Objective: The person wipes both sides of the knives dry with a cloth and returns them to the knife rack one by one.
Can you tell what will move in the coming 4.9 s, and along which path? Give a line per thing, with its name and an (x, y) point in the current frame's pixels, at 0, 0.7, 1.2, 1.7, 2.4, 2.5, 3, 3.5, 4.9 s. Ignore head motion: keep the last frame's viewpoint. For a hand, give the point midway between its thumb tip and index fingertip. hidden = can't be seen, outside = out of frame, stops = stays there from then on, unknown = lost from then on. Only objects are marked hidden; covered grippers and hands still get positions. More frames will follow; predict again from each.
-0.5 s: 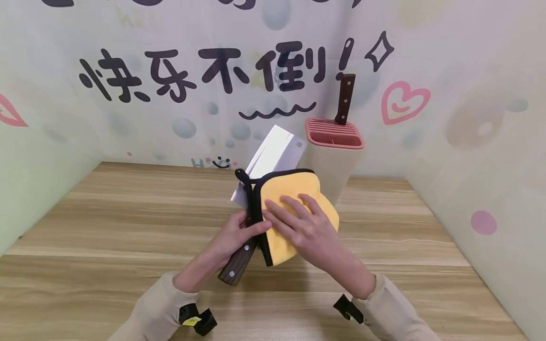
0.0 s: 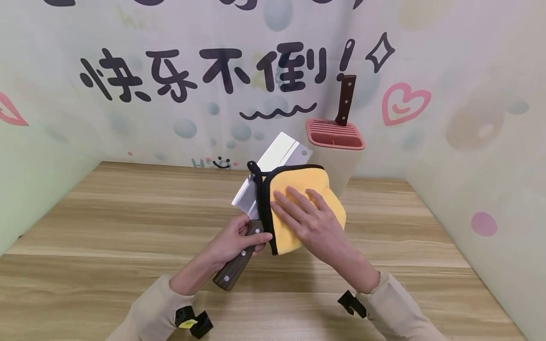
steel cleaver with dark wooden handle: (261, 205) (262, 211) (260, 216) (258, 218) (260, 221) (260, 220) (262, 220) (263, 219) (262, 226)
yellow cloth with black trim: (301, 206) (313, 195) (325, 191) (331, 190) (328, 195) (326, 197) (311, 206) (298, 214) (300, 209)
left hand: (272, 231) (266, 243) (260, 250) (258, 252) (260, 252) (260, 252) (262, 250) (262, 252) (263, 257)
right hand: (282, 208) (298, 196) (309, 191) (314, 191) (308, 195) (305, 197) (287, 208) (275, 221) (281, 215)

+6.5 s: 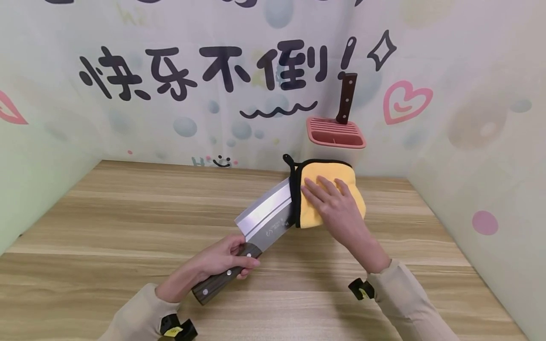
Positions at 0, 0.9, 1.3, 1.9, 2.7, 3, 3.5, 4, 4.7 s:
steel cleaver with dark wooden handle: (260, 227) (261, 226) (259, 225) (249, 217) (252, 210) (254, 209) (258, 209) (265, 213) (266, 213)
yellow cloth with black trim: (328, 193) (320, 198) (331, 196) (336, 207) (327, 236) stops
left hand: (259, 260) (263, 256) (259, 257) (246, 248) (250, 241) (254, 239) (260, 237) (268, 241) (265, 225)
right hand: (311, 193) (302, 198) (313, 197) (322, 202) (316, 238) (308, 249) (297, 228) (260, 226) (271, 215)

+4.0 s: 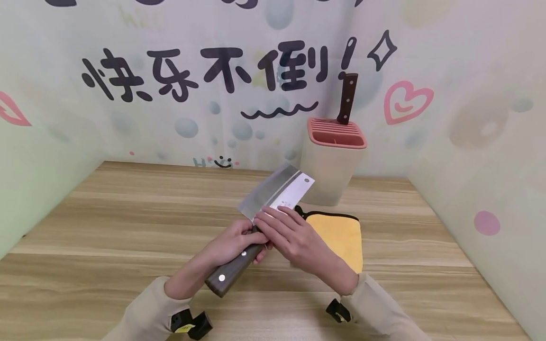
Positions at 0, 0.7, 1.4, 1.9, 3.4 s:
steel cleaver with dark wooden handle: (266, 213) (268, 213) (275, 197) (279, 184) hidden
left hand: (269, 241) (266, 225) (285, 200) (292, 170) unknown
right hand: (262, 226) (272, 215) (278, 203) (289, 188) unknown

